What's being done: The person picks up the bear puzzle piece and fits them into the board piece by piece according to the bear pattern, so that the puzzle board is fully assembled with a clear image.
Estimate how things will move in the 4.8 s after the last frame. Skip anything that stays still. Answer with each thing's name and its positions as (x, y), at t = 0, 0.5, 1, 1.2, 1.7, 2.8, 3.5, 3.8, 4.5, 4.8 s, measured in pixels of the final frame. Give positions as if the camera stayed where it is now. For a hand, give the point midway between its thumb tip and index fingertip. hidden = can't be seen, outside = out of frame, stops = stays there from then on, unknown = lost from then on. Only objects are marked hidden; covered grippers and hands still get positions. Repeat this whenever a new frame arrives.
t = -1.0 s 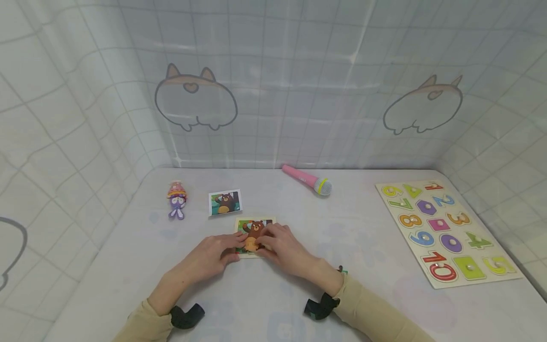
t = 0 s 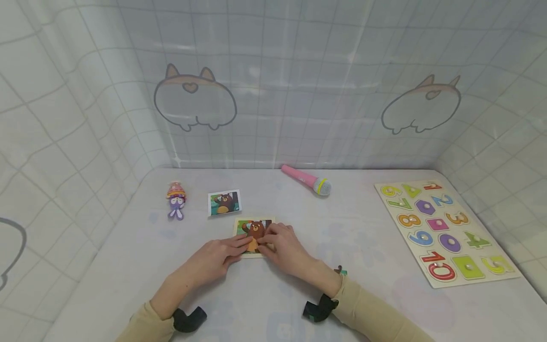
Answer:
teal and brown puzzle piece: (342, 271) (342, 271) (342, 271) (342, 271) (342, 271) (342, 271) (342, 271) (339, 274) (334, 257) (335, 256)
right hand: (249, 248) (251, 247) (251, 246) (251, 245) (252, 245) (309, 256) (329, 276) (330, 277) (327, 261) (328, 260)

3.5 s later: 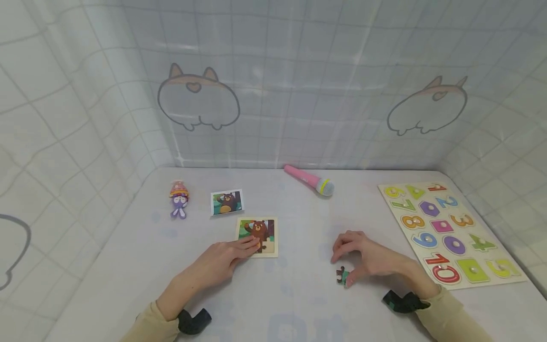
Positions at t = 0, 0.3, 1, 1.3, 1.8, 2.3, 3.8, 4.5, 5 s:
teal and brown puzzle piece: (343, 276) (342, 276) (337, 258) (338, 257) (337, 257) (337, 257) (274, 243) (270, 244) (269, 244)
right hand: (332, 277) (333, 278) (330, 262) (331, 261) (332, 263) (333, 263) (271, 247) (262, 250) (264, 250)

